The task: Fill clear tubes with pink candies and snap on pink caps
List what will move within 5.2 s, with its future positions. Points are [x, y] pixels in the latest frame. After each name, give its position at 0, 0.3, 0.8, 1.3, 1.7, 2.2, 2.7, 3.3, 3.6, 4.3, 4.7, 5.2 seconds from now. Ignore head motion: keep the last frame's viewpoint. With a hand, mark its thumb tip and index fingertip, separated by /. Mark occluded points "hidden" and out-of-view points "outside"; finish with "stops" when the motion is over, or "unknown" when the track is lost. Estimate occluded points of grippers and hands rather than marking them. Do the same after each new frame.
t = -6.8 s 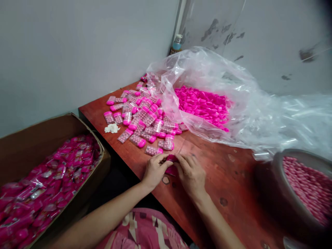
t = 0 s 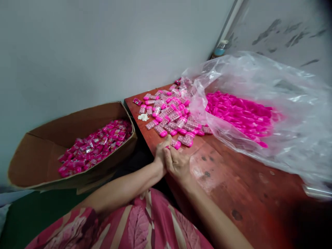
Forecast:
stack of pink label sleeves: hidden [170, 150] [161, 136] [161, 130] [159, 132] [162, 132] [159, 132] [158, 132] [157, 135] [156, 136] [170, 135] [172, 142]
right hand: [167, 150]/[167, 157] [180, 142]/[179, 153] [187, 141]/[177, 148] [181, 140]/[182, 141] [198, 140]/[199, 143] [184, 155]/[179, 152] [181, 157]/[175, 155] [190, 147]/[191, 144] [178, 146]/[179, 145] [175, 159]/[169, 149] [182, 151]/[181, 150] [189, 151]/[187, 151]

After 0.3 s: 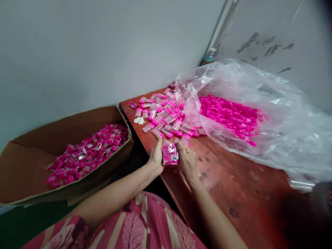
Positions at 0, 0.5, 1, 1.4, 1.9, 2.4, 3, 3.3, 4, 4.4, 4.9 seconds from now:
stack of pink label sleeves: [170, 154] [161, 140] [160, 134] [159, 135] [162, 135] [158, 136] [158, 135] [157, 139] [156, 139] [170, 138] [171, 145]
left hand: [161, 135]/[171, 147] [167, 144]/[167, 145] [170, 148]/[170, 147] [169, 146]/[169, 148] [168, 142]/[172, 148] [164, 138]/[171, 147] [163, 137]/[170, 148] [167, 141]/[170, 149] [169, 145]/[171, 149] [167, 140]/[171, 146] [180, 154]/[180, 155]
right hand: [178, 144]/[177, 155] [185, 144]/[175, 150] [178, 142]/[179, 144] [195, 142]/[195, 145] [182, 157]/[178, 154] [179, 159]/[174, 157] [187, 149]/[189, 146] [176, 148]/[176, 148] [174, 161]/[167, 151] [180, 153]/[179, 152] [186, 152]/[185, 153]

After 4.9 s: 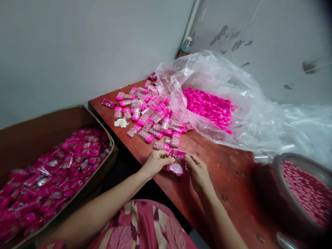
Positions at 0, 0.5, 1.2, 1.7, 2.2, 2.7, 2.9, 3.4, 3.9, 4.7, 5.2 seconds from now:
stack of pink label sleeves: [177, 163] [182, 159] [172, 158] [173, 162] [171, 157] [158, 158] stops
pink label sleeve: hidden hidden hidden hidden hidden [172, 154] [165, 155] [159, 162] [156, 155] [149, 163] [137, 166]
right hand: [184, 157]/[181, 156] [187, 155]/[190, 153] [179, 156]/[181, 152] [178, 163]/[172, 155] [179, 157]/[179, 150] [178, 155]/[180, 149] [172, 155]/[174, 149] [165, 160]/[166, 153] [169, 146]/[169, 145] [148, 161]/[154, 157] [135, 162]/[140, 155]

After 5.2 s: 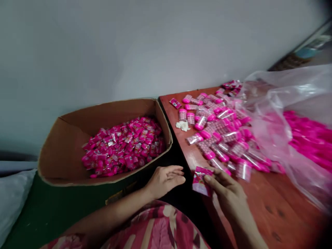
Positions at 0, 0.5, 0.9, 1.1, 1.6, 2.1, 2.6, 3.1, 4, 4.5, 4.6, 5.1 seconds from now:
stack of pink label sleeves: [259, 198] [259, 198] [259, 198] [259, 198] [259, 198] [259, 198] [259, 198] [259, 198] [247, 195] [257, 198] [256, 197] [236, 196]
pink label sleeve: [203, 181] [210, 180] [220, 178] [216, 176] [220, 163] [230, 162] [233, 168] [231, 169] hidden hidden hidden hidden
candy tube with pink cap: [244, 170] [244, 170] [243, 165] [258, 171] [227, 185] [226, 183] [225, 186] [225, 185] hidden hidden hidden hidden
left hand: [181, 177]/[183, 169] [212, 180]/[210, 185] [224, 179]/[217, 182] [221, 169]/[213, 172] [224, 163]/[218, 166] [238, 174]/[230, 172] [243, 182]/[235, 187] [241, 185]/[236, 191] [233, 195]/[241, 188] [242, 199]/[250, 190] [245, 201]/[247, 184] [222, 184]/[219, 187]
right hand: [204, 177]/[206, 170] [228, 175]/[225, 172] [244, 167]/[253, 169] [260, 176]/[255, 178] [233, 190]/[226, 188] [228, 189]/[225, 188] [235, 191]/[227, 191] [238, 197]/[234, 189] [265, 209]/[258, 210] [257, 200]/[260, 194] [258, 199]/[260, 193] [233, 172]/[230, 167]

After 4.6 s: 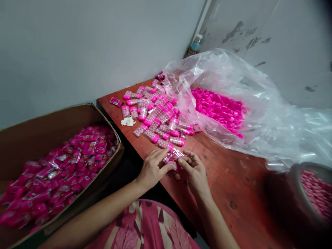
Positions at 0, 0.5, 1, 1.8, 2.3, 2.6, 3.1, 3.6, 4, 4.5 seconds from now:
stack of pink label sleeves: [175, 158] [164, 164] stops
pink label sleeve: hidden [156, 162] [141, 152] [150, 153] [152, 153] [146, 153] [139, 147] [139, 144] [145, 143] [147, 144]
candy tube with pink cap: [164, 145] [164, 146] [157, 150] [161, 142] [162, 145] [163, 139] [157, 148] [148, 159] stops
left hand: [173, 164]/[174, 151] [159, 160]/[159, 163] [140, 152]/[142, 152] [147, 154]/[149, 157] [152, 159]/[151, 166] [147, 153]/[148, 157] [138, 148]/[139, 149] [142, 147]/[144, 152] [147, 150]/[147, 152] [152, 153]/[152, 160]
right hand: [180, 158]/[183, 153] [166, 146]/[166, 143] [166, 145]/[163, 138] [159, 151]/[158, 151] [156, 150]/[161, 144] [158, 145]/[159, 141] [157, 152]/[159, 152] [149, 160]/[151, 159] [150, 164]/[152, 161] [153, 161]/[156, 161]

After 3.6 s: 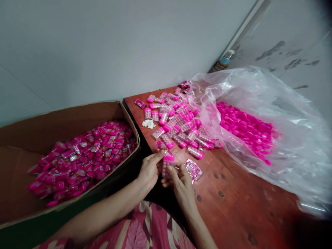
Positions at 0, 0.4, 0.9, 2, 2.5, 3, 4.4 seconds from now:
stack of pink label sleeves: [193, 170] [193, 170] [193, 170] [193, 171] [191, 171] [186, 174] [186, 174]
pink label sleeve: [162, 148] [167, 148] [169, 149] hidden hidden hidden hidden
pink label sleeve: hidden hidden hidden hidden hidden [190, 166] [160, 151]
candy tube with pink cap: [195, 152] [195, 152] [195, 152] [195, 152] [195, 152] [195, 152] [183, 155]
left hand: [164, 151]/[165, 157] [169, 155]/[168, 158] [174, 160]/[172, 166] [189, 175]/[192, 163] [190, 172]/[195, 166] [186, 168]/[186, 169] [161, 150]/[160, 152]
right hand: [170, 165]/[170, 165] [169, 170]/[171, 167] [173, 168]/[175, 168] [207, 173]/[206, 173] [200, 171]/[204, 165] [192, 169]/[196, 161] [182, 157]/[185, 159]

